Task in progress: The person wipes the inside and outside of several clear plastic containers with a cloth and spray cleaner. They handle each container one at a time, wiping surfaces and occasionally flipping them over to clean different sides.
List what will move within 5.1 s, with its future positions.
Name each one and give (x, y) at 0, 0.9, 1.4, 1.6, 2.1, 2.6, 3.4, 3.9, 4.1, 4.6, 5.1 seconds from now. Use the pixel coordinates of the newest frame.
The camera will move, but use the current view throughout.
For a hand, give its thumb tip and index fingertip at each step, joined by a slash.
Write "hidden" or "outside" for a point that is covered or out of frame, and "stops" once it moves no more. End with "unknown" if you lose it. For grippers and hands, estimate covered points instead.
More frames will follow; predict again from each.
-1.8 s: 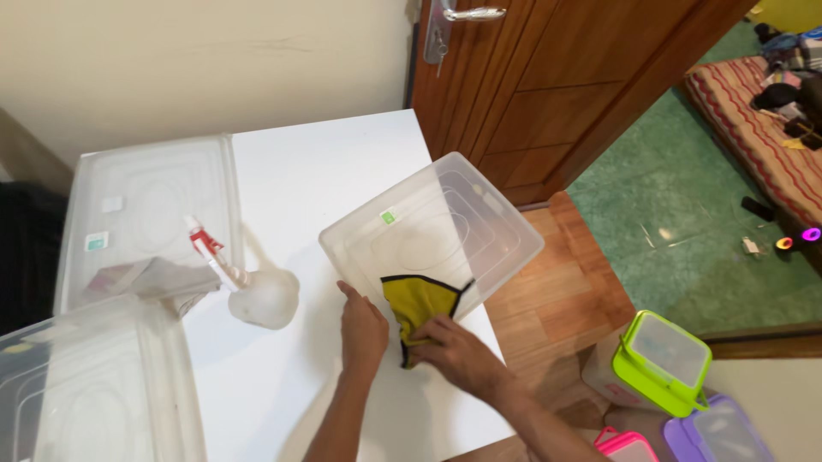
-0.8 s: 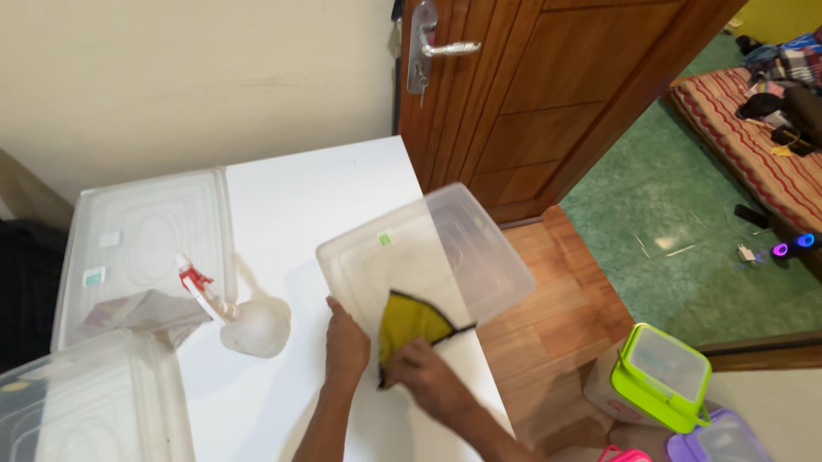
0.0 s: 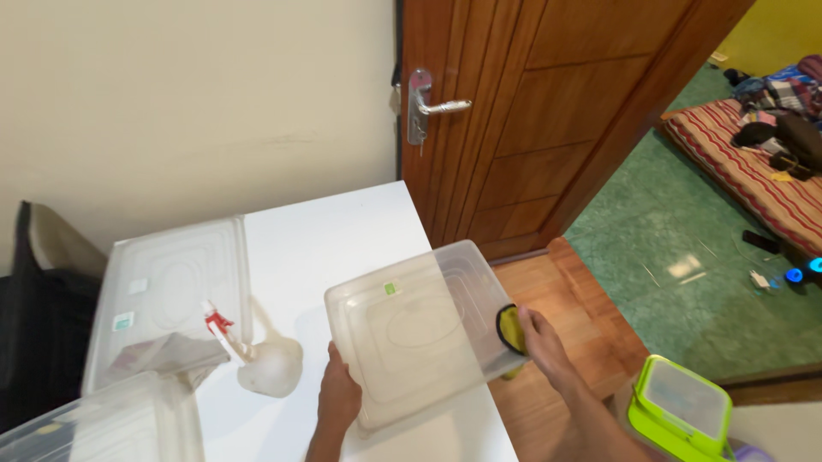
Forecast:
shallow clear plastic container: (426, 334) (369, 329) (394, 350) (396, 355) (409, 365) (402, 373) (395, 379) stops
yellow and dark grey cloth: (511, 334) (454, 356) (328, 396) (307, 387) (355, 416) (340, 395) (371, 397) (264, 387) (268, 405) outside outside
spray bottle with red trigger: (259, 358) (259, 358) (259, 358) (259, 358) (259, 358) (259, 358) (237, 372) outside outside outside outside
left hand: (343, 373)/(329, 340) (256, 315)/(312, 322) (274, 401)/(303, 394) (264, 410)/(304, 390) (308, 447)/(336, 449) (332, 436)/(306, 437) (362, 440)/(354, 400) (262, 405)/(270, 415) (264, 428)/(286, 428) outside outside
right hand: (520, 313)/(525, 313) (425, 420)/(400, 385) outside/(273, 443) (306, 458)/(261, 437) outside/(314, 461) (344, 409)/(338, 373) (176, 335)/(188, 319) (357, 393)/(385, 399) (393, 437)/outside outside outside

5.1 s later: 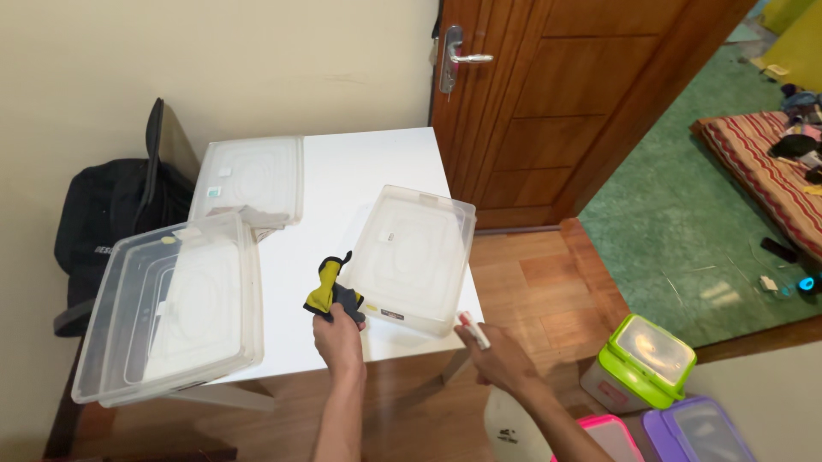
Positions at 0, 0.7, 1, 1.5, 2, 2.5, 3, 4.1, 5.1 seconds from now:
shallow clear plastic container: (410, 261) (410, 261) (410, 261) (410, 261) (410, 261) (405, 255) (409, 262) (405, 279) (405, 278)
yellow and dark grey cloth: (333, 291) (310, 296) (272, 281) (269, 280) (293, 275) (380, 256) (331, 248) (399, 196) (449, 202)
spray bottle with red trigger: (509, 408) (462, 403) (400, 342) (284, 219) (299, 246) stops
left hand: (336, 303)/(345, 309) (312, 307)/(320, 312) (274, 290)/(284, 297) (263, 290)/(271, 300) (291, 285)/(296, 284) (345, 288)/(323, 275) (349, 298)/(328, 268) (342, 301)/(342, 257) (347, 314)/(348, 252)
right hand: (455, 328)/(460, 336) (410, 328)/(418, 337) (368, 258)/(376, 272) (262, 189)/(273, 179) (299, 246)/(334, 245) (381, 267)/(374, 246) (339, 259)/(329, 248) (406, 215)/(404, 190) (444, 217)/(451, 197)

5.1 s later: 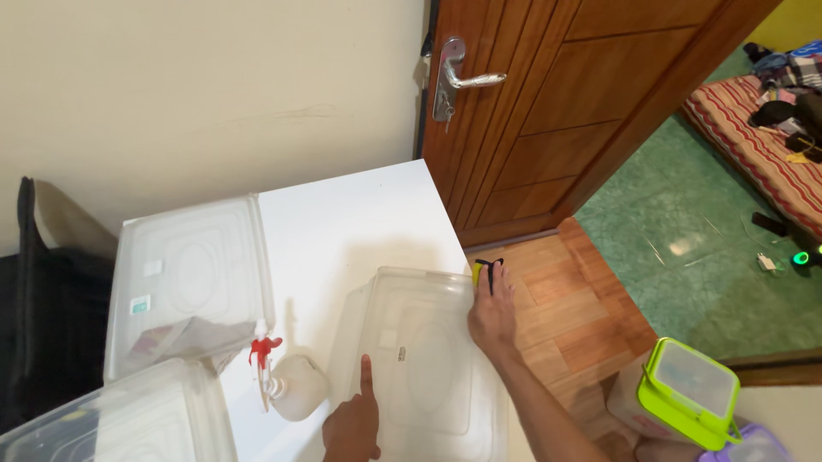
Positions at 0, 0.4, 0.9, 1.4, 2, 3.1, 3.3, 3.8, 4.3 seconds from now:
shallow clear plastic container: (433, 370) (431, 371) (431, 369) (445, 368) (451, 389) (429, 398) (431, 393) (432, 390) (433, 380)
yellow and dark grey cloth: (483, 272) (480, 286) (384, 333) (365, 417) (507, 419) (506, 383) (481, 347) (503, 350) (502, 346)
left hand: (370, 452)/(357, 356) (369, 457)/(356, 357) (366, 451)/(347, 374) (360, 432)/(353, 402) (427, 431)/(397, 382) (398, 444)/(412, 381) (404, 437)/(413, 379) (463, 402)/(479, 311) (460, 405)/(478, 314)
right hand: (479, 293)/(484, 264) (475, 307)/(483, 278) (396, 369)/(387, 335) (371, 458)/(358, 417) (507, 451)/(504, 409) (502, 410)/(502, 376) (499, 381)/(482, 355) (499, 353)/(498, 347) (496, 345)/(500, 341)

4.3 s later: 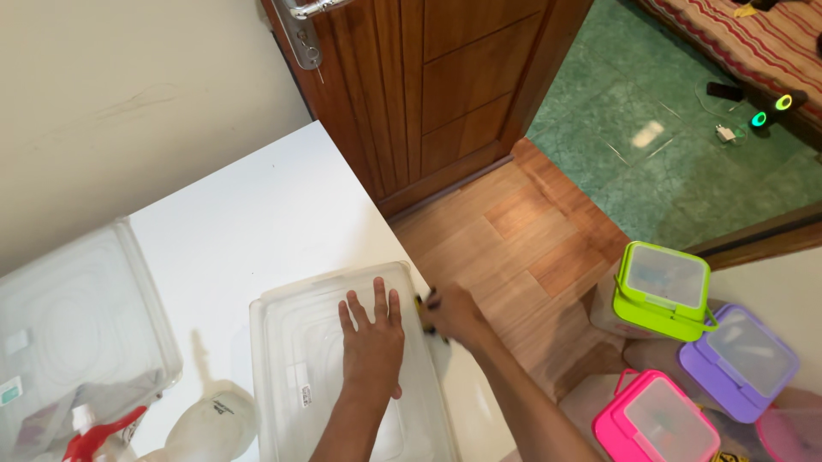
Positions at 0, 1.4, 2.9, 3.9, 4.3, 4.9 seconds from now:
shallow clear plastic container: (347, 382) (342, 377) (338, 371) (339, 346) (334, 341) (335, 333)
yellow and dark grey cloth: (429, 314) (427, 317) (419, 294) (403, 273) (442, 360) (416, 292)
left hand: (389, 395)/(389, 291) (384, 396)/(384, 294) (374, 354)/(382, 288) (382, 345)/(363, 258) (376, 337)/(357, 251) (378, 331)/(361, 248)
right hand: (422, 315)/(428, 309) (415, 314)/(425, 307) (410, 296)/(412, 287) (394, 272)/(402, 263) (434, 354)/(437, 345) (405, 287)/(404, 280)

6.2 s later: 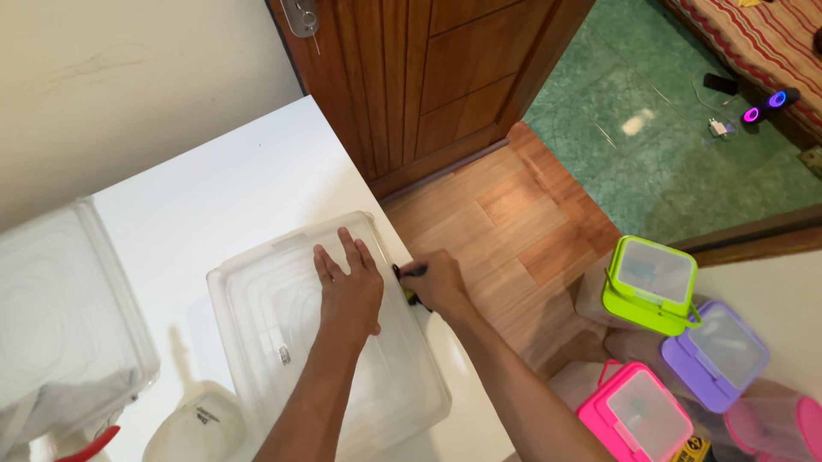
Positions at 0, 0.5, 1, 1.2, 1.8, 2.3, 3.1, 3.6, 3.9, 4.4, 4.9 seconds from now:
shallow clear plastic container: (326, 336) (328, 334) (329, 334) (333, 334) (339, 348) (326, 336) (318, 325) (316, 332) (313, 328) (312, 331) (304, 328)
yellow and dark grey cloth: (410, 286) (439, 362) (418, 294) (442, 341) (447, 436) (463, 343) (429, 276) (432, 362) (447, 321) (421, 400) (436, 354)
left hand: (373, 333)/(356, 244) (375, 330)/(359, 242) (375, 328)/(358, 241) (398, 352)/(384, 278) (418, 419)/(415, 363) (421, 388)/(425, 344) (415, 362)/(411, 322) stops
right hand: (405, 284)/(407, 275) (435, 362)/(440, 355) (407, 288)/(410, 281) (432, 341)/(427, 319) (437, 428)/(437, 418) (460, 333)/(466, 324) (436, 280)/(434, 270) (428, 354)/(436, 343) (438, 324)/(441, 314) (413, 381)/(418, 371) (429, 333)/(438, 332)

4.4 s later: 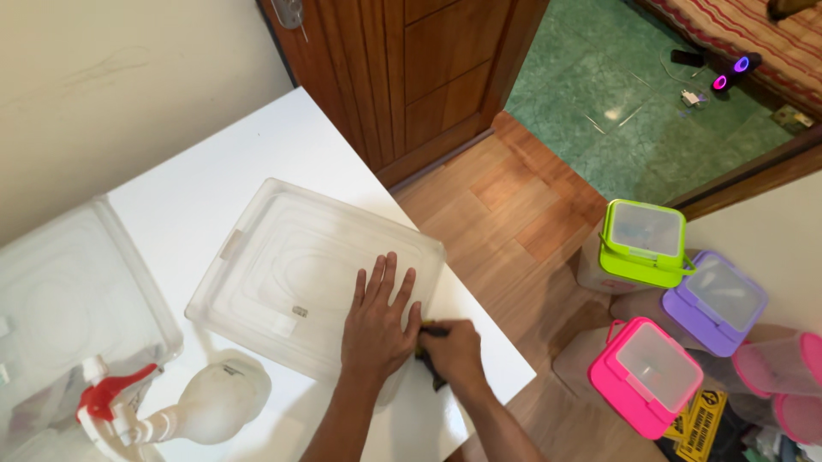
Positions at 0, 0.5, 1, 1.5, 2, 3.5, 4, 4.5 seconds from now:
yellow and dark grey cloth: (429, 350) (439, 307) (431, 346) (447, 302) (441, 268) (441, 299) (452, 317) (473, 282)
left hand: (416, 304)/(411, 268) (414, 302)/(408, 268) (409, 300)/(408, 266) (416, 265)/(405, 238) stops
right hand: (420, 333)/(423, 326) (431, 288)/(439, 288) (424, 320)/(429, 317) (437, 275)/(436, 279) (434, 258)/(435, 258) (435, 278)/(442, 264) (455, 301)/(460, 296) (466, 274)/(478, 286)

